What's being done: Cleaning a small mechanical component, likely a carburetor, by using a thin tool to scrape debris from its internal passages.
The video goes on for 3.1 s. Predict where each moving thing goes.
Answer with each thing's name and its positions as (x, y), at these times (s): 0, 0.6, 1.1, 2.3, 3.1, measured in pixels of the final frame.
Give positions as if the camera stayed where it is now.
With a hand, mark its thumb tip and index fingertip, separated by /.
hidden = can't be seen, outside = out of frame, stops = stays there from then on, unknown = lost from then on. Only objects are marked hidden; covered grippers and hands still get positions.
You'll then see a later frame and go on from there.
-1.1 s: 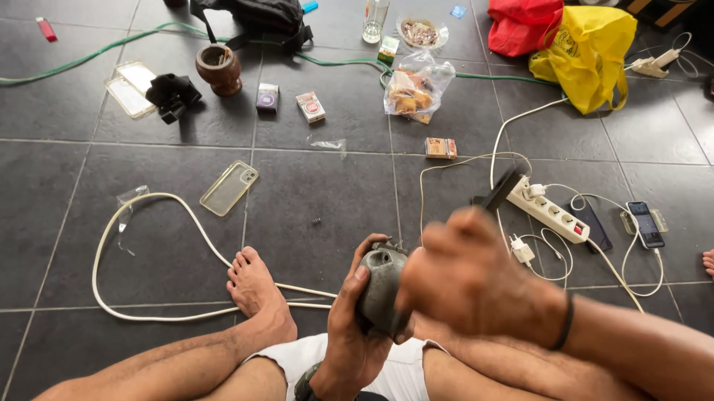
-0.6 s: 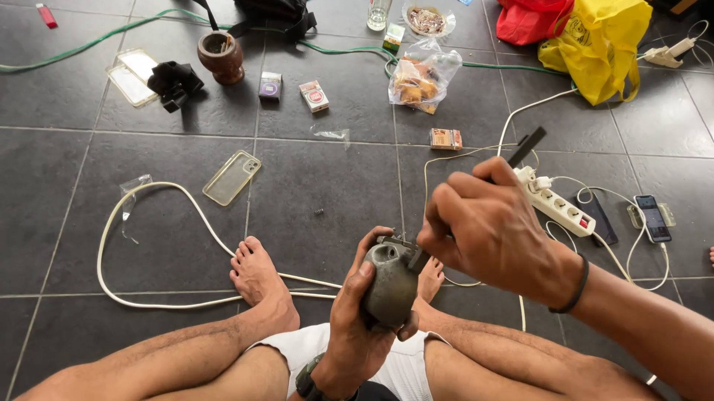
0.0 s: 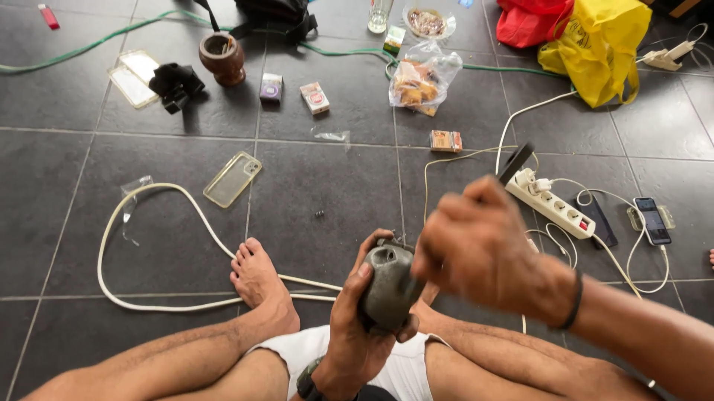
rounded gray mechanical component: (388, 285) (382, 282) (380, 279) (380, 272) (381, 271)
long thin black tool: (471, 219) (453, 254) (466, 227) (431, 273) (431, 273)
left hand: (368, 264)/(390, 237) (360, 254)/(385, 233) (358, 253)/(379, 233) stops
right hand: (403, 253)/(431, 268) (392, 288)/(419, 288) (387, 275)/(414, 277) (379, 305)/(411, 302) (376, 303)/(404, 301)

